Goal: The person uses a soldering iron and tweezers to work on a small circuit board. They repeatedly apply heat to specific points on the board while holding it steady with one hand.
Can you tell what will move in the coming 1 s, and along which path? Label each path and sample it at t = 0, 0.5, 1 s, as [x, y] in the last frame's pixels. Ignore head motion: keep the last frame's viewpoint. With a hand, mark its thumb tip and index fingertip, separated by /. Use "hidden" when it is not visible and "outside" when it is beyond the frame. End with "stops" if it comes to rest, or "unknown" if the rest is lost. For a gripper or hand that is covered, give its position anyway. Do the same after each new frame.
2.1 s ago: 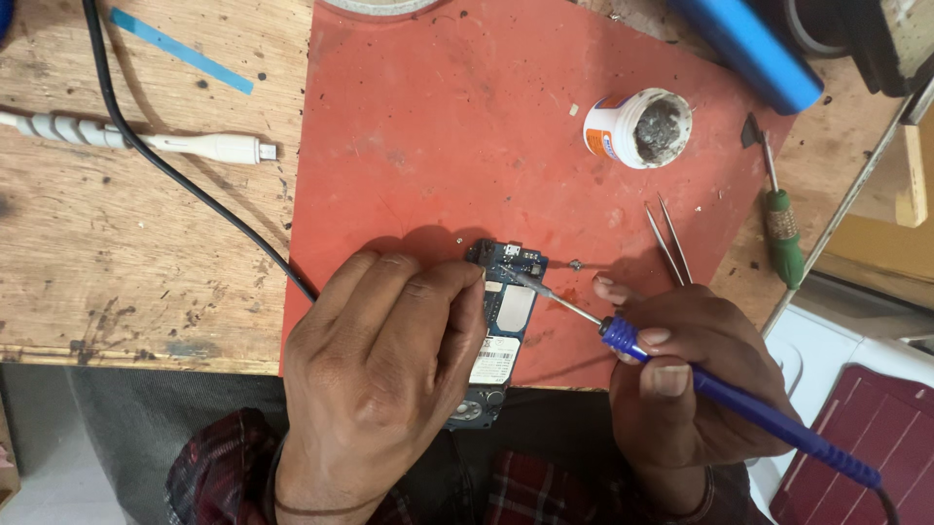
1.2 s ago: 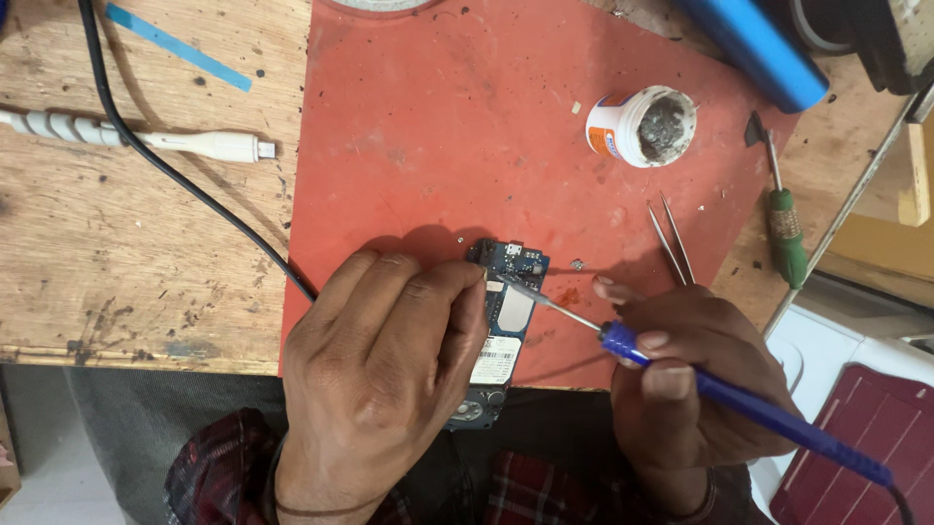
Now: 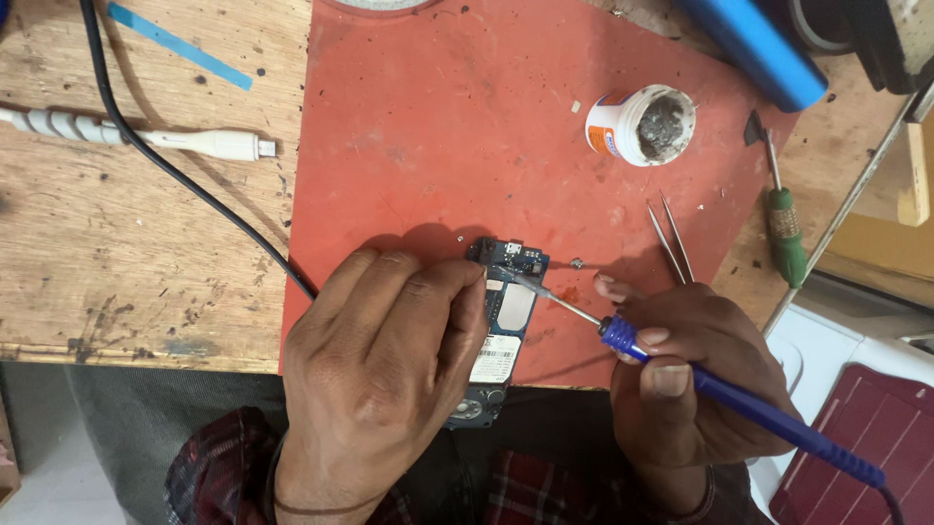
blue soldering iron: [700, 379] [701, 421] [611, 428]
right hand: [671, 361]/[656, 335] [674, 381]/[706, 375] [580, 400]/[602, 402]

